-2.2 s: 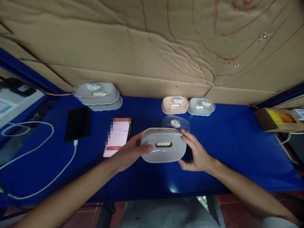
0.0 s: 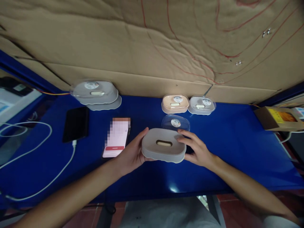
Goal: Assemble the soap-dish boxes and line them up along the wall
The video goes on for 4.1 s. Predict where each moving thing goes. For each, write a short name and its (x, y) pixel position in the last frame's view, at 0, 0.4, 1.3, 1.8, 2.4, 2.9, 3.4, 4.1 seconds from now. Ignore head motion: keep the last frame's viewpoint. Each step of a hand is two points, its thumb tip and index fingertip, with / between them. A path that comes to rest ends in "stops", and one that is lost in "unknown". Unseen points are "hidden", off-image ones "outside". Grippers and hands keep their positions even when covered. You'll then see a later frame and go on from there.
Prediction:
clear lid with round sticker: (176, 123) (176, 123) (163, 144) (164, 142) (164, 139) (167, 140) (167, 140) (168, 137)
left hand: (149, 131)/(161, 135) (151, 132)/(155, 136) (151, 128)/(161, 134) (152, 130)/(161, 134) (150, 131)/(160, 133) (152, 132)/(161, 133) (153, 133)/(163, 136) (154, 134)/(159, 128)
right hand: (178, 156)/(177, 139) (179, 155)/(175, 141) (177, 159)/(173, 137) (175, 157)/(174, 134) (173, 163)/(174, 140) (176, 157)/(175, 139) (178, 158)/(176, 140) (178, 162)/(181, 127)

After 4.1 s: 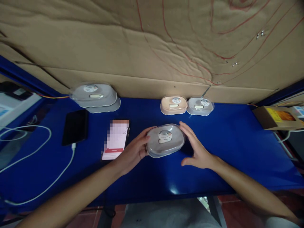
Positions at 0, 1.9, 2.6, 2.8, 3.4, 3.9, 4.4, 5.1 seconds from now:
grey slotted soap-dish tray: (165, 142) hidden (184, 108) stops
clear lid with round sticker: (165, 138) hidden (184, 104) stops
peach slotted soap-dish tray: (173, 106) (177, 107) (172, 149) (170, 146) (167, 152) (168, 153) (177, 142) (168, 151)
clear lid with round sticker: (174, 103) (177, 103) (173, 145) (171, 142) (180, 128) (179, 124) stops
cream soap-dish base: hidden hidden hidden hidden (167, 150) (170, 165) (166, 171) (147, 120)
left hand: (153, 135)/(157, 129) (171, 122)/(175, 109) (165, 156)/(172, 150) (162, 155)/(169, 147) (161, 167)/(165, 131) (167, 168)/(168, 133) (157, 178)/(163, 153) (143, 127)/(149, 113)

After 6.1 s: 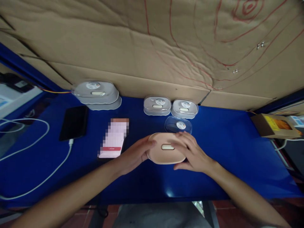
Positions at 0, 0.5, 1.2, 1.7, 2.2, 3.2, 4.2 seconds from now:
peach slotted soap-dish tray: (167, 149) (163, 146) (164, 145) (163, 145) (172, 137) (198, 113) (186, 111)
clear lid with round sticker: (179, 125) (178, 128) (167, 143) (167, 144) (173, 134) (199, 111) (187, 108)
grey slotted soap-dish tray: (157, 108) (157, 108) (157, 108) (157, 108) (157, 108) (160, 141) (163, 152)
clear lid with round sticker: (158, 104) (158, 104) (158, 104) (158, 104) (158, 104) (161, 137) (177, 128)
left hand: (158, 140)/(165, 136) (155, 133)/(163, 136) (161, 145)/(168, 132) (163, 147)/(170, 132) (158, 136)/(160, 131) (152, 152)/(157, 138) (154, 165)/(161, 134)
right hand: (174, 165)/(170, 143) (184, 138)/(183, 127) (173, 159)/(170, 143) (173, 157)/(170, 144) (181, 149)/(177, 133) (204, 120)/(207, 108) (181, 141)/(180, 125)

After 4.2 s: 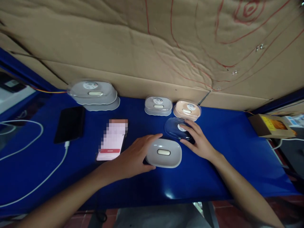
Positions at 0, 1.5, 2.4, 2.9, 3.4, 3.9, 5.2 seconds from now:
grey slotted soap-dish tray: (164, 153) (171, 156) (164, 150) (163, 150) (165, 150) (164, 152) (161, 144)
clear lid with round sticker: (178, 129) (177, 125) (177, 125) (177, 125) (177, 125) (177, 125) (165, 141)
cream soap-dish base: (163, 152) (157, 139) (160, 134) (154, 136) (161, 133) (165, 148) hidden
left hand: (155, 166)/(162, 135) (149, 141)/(155, 131) (152, 137)/(164, 136) (152, 149)/(163, 135) (153, 150)/(163, 135) (156, 156)/(163, 138) (151, 134)/(161, 133)
right hand: (182, 141)/(180, 126) (173, 167)/(170, 149) (174, 158)/(165, 156) (175, 157)/(167, 155) (175, 155)/(166, 153) (173, 159)/(172, 143) (174, 157)/(172, 138)

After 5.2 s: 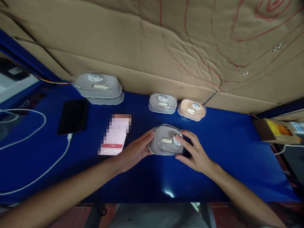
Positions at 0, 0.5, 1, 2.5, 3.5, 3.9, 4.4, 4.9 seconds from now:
grey slotted soap-dish tray: (163, 104) (163, 104) (163, 104) (163, 104) (169, 146) (168, 149) (168, 153) (171, 147)
clear lid with round sticker: (163, 101) (163, 101) (163, 101) (163, 101) (171, 142) (184, 133) (184, 123) (184, 123)
cream soap-dish base: hidden hidden hidden hidden hidden (168, 148) (167, 151) (161, 161)
grey slotted soap-dish tray: (165, 142) (165, 142) (166, 142) (219, 118) (189, 110) stops
clear lid with round sticker: (169, 140) (170, 142) (169, 142) (221, 116) (190, 107) stops
left hand: (155, 131)/(165, 131) (155, 131)/(165, 129) (155, 132)/(165, 131) (157, 124)/(159, 107) (162, 154)/(171, 132) (159, 163)/(164, 127) (159, 167)/(166, 133) (158, 162)/(161, 136)
right hand: (176, 156)/(176, 137) (176, 156)/(177, 140) (176, 156)/(176, 141) (223, 125)/(223, 116) (176, 163)/(171, 140) (182, 154)/(180, 133) (181, 156)/(175, 141) (176, 164)/(175, 152)

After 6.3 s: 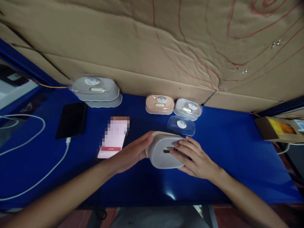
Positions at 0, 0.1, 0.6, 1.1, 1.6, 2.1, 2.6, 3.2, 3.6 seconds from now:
grey slotted soap-dish tray: (166, 152) (166, 152) (164, 143) (155, 136) (164, 144) (164, 144) (164, 146) (204, 134) (215, 119)
clear lid with round sticker: (181, 125) (181, 125) (181, 125) (183, 125) (167, 142) (166, 144) (167, 148) (207, 131) (217, 116)
cream soap-dish base: (159, 136) (159, 136) (164, 142) (155, 135) hidden hidden hidden hidden hidden
peach slotted soap-dish tray: (160, 106) (160, 106) (160, 106) (160, 106) (160, 106) (160, 106) (160, 106) (161, 107) (160, 130)
clear lid with round sticker: (160, 102) (160, 102) (160, 102) (160, 102) (160, 102) (160, 102) (160, 102) (161, 102) (161, 127)
left hand: (155, 135)/(164, 135) (159, 145)/(166, 137) (153, 132)/(159, 131) (145, 124)/(152, 124) (154, 131)/(163, 131) (157, 141)/(163, 131) (163, 155)/(164, 131) (160, 119)/(159, 103) (150, 139)/(154, 131)
right hand: (177, 166)/(170, 152) (177, 165)/(168, 154) (176, 158)/(176, 138) (189, 136)/(188, 123) (176, 157)/(174, 141) (175, 160)/(173, 146) (176, 161)/(175, 146) (211, 143)/(207, 128) (220, 125)/(219, 116)

